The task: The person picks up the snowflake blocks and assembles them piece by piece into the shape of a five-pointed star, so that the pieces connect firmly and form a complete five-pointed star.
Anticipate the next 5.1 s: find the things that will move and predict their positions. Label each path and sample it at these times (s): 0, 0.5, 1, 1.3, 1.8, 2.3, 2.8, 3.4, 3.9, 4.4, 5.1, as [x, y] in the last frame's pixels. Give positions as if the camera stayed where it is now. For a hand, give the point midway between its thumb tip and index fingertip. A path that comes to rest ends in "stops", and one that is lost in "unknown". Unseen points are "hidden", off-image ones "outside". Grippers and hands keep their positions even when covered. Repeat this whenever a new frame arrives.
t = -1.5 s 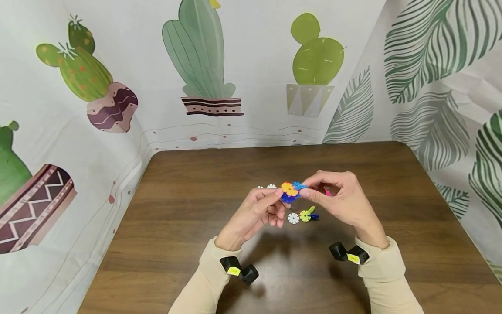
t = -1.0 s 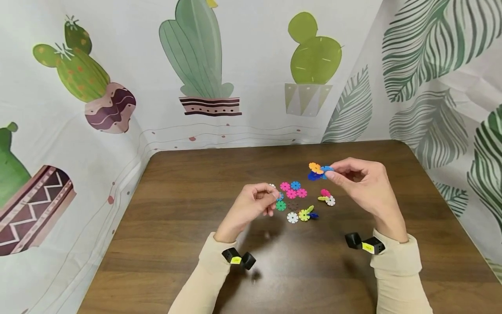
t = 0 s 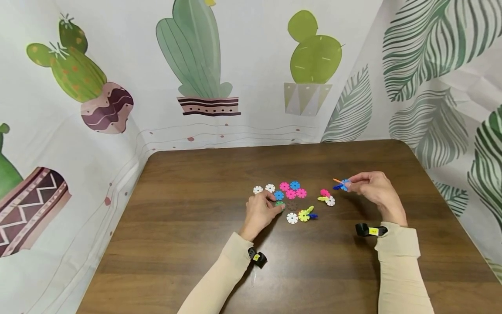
green snowflake block: [280, 204] [277, 203] [277, 204] [277, 205] [276, 205] [278, 195] [284, 195] [285, 197] [285, 198] [295, 191] [303, 178]
pink snowflake block: [301, 193] [301, 193] [301, 193] [301, 193] [302, 195] [304, 189] [301, 185] [297, 190] [297, 193] [307, 186] [316, 177]
left hand: [281, 204] [279, 203] [280, 206] [280, 207] [279, 207] [279, 198] [285, 199] [286, 201] [286, 201] [292, 198] [293, 216]
right hand: [349, 183] [347, 193] [330, 187] [310, 190] [304, 195] [306, 188] [304, 185] [301, 193] [300, 197] [311, 189] [320, 181]

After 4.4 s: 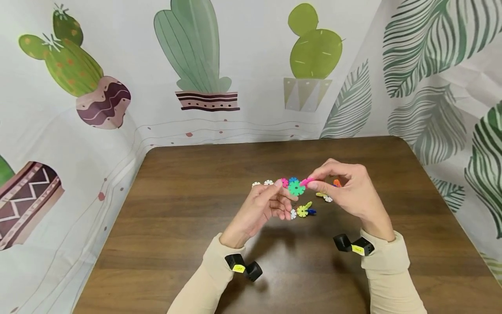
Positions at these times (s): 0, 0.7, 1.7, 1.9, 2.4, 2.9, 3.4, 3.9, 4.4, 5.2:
green snowflake block: [296, 188] [302, 174] [303, 173] [302, 173] [292, 182] [291, 186] [289, 194] [288, 197] [291, 198] [322, 194]
pink snowflake block: [307, 182] [317, 174] [317, 172] [317, 172] [306, 180] [304, 184] [302, 190] [302, 193] [303, 193] [331, 189]
white snowflake block: [293, 214] [292, 213] [290, 216] [291, 210] [293, 192] [291, 196] [292, 201] [291, 203] [294, 204] [330, 199]
left hand: [292, 195] [292, 212] [292, 217] [295, 210] [294, 195] [291, 198] [289, 202] [288, 205] [293, 204] [292, 193]
right hand: [310, 185] [320, 178] [320, 176] [319, 176] [310, 184] [306, 188] [305, 196] [304, 199] [305, 197] [333, 192]

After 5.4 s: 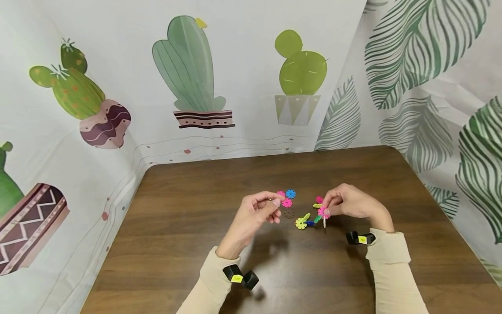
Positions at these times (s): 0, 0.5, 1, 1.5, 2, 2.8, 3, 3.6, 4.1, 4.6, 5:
green snowflake block: [318, 219] [324, 218] hidden hidden hidden hidden [333, 212] [333, 212] hidden hidden hidden
pink snowflake block: [324, 212] [332, 215] hidden hidden hidden hidden [343, 219] [343, 219] hidden hidden hidden
white snowflake block: [325, 222] [331, 222] hidden hidden hidden hidden [336, 219] [336, 219] hidden hidden hidden
lime and navy snowflake block cluster: [304, 222] [304, 222] [310, 218] hidden hidden hidden [314, 210] stops
red snowflake block: hidden hidden [300, 222] [300, 222] [302, 226] [306, 214] [314, 191] [316, 177] [305, 184] [299, 191] [298, 192]
brown snowflake block: [289, 214] [289, 214] [289, 214] [289, 214] [289, 214] [286, 212] [286, 211] [286, 210] [288, 190] [287, 197] [288, 197]
left hand: [283, 201] [283, 201] [283, 202] [283, 208] [286, 215] [288, 215] [292, 216] [294, 215] [290, 195] [291, 200] [291, 201]
right hand: [325, 213] [324, 212] [315, 218] [307, 219] [305, 225] [306, 218] [311, 197] [318, 182] [307, 188] [300, 196] [298, 197]

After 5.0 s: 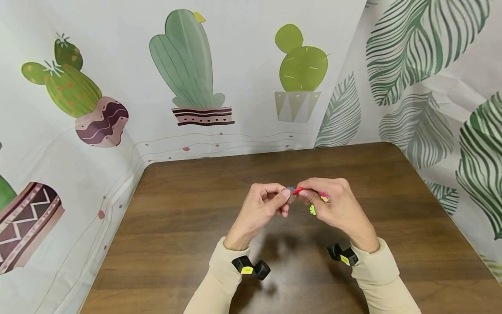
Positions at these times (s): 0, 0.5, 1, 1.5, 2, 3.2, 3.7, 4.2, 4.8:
red snowflake block: [299, 190] [302, 181] [305, 179] [307, 178] [310, 175] [302, 183] stops
brown snowflake block: [289, 195] [290, 183] [293, 181] [295, 179] [298, 176] [289, 185] [288, 186] [289, 189] [293, 193]
blue snowflake block: hidden hidden [275, 200] [279, 201] [288, 190] [292, 194] [291, 195] [285, 183] [289, 188]
left hand: [292, 199] [284, 188] [279, 200] [281, 201] [290, 190] [290, 192] [289, 193] [289, 190] [289, 187]
right hand: [299, 195] [302, 187] [306, 185] [308, 182] [309, 180] [301, 190] [298, 189] [300, 184] [300, 189]

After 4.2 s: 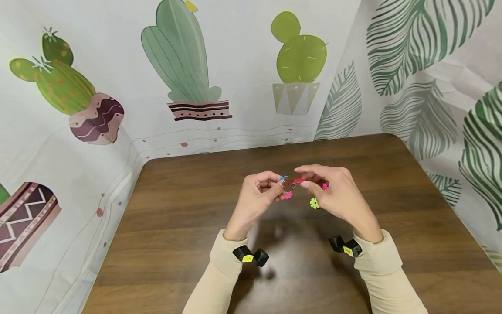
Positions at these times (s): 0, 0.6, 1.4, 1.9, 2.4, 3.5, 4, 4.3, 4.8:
red snowflake block: [299, 181] [298, 178] [306, 173] [306, 172] [307, 170] [304, 174] [303, 177] [303, 172] [292, 163]
brown snowflake block: [288, 185] [292, 188] hidden hidden hidden hidden hidden hidden [296, 173]
blue snowflake block: [283, 178] [288, 183] [294, 178] [294, 178] [296, 176] [294, 180] [294, 184] [295, 181] [290, 175]
white snowflake block: hidden hidden [258, 190] [254, 193] [268, 184] [282, 185] [284, 189] [286, 187] [286, 182]
left hand: [288, 186] [288, 182] [265, 188] [255, 195] [268, 184] [285, 188] [286, 192] [289, 191] [290, 186]

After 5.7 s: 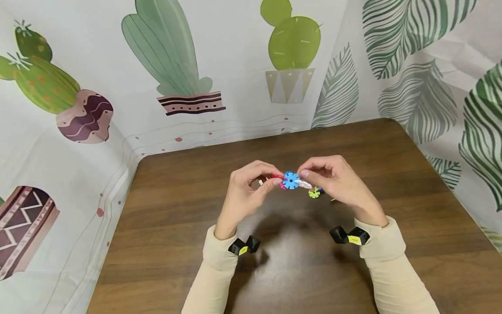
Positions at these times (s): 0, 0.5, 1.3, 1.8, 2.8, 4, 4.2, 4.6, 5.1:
lime and navy snowflake block cluster: [316, 192] [316, 192] [315, 189] [309, 172] [303, 170] [296, 167] stops
red snowflake block: [277, 176] [268, 172] [260, 166] stops
blue snowflake block: [291, 181] [277, 179] [271, 172] [270, 170] [276, 173] [273, 171] stops
white snowflake block: [304, 184] [285, 182] [282, 176] [280, 173] [286, 175] [283, 173] [284, 172] [284, 169] [282, 173]
left hand: [283, 180] [274, 175] [265, 168] [263, 166] [270, 169] [267, 167] [268, 167] [275, 166] [280, 173]
right hand: [302, 176] [321, 185] [320, 186] [311, 168] [306, 170] [300, 165] [298, 166] stops

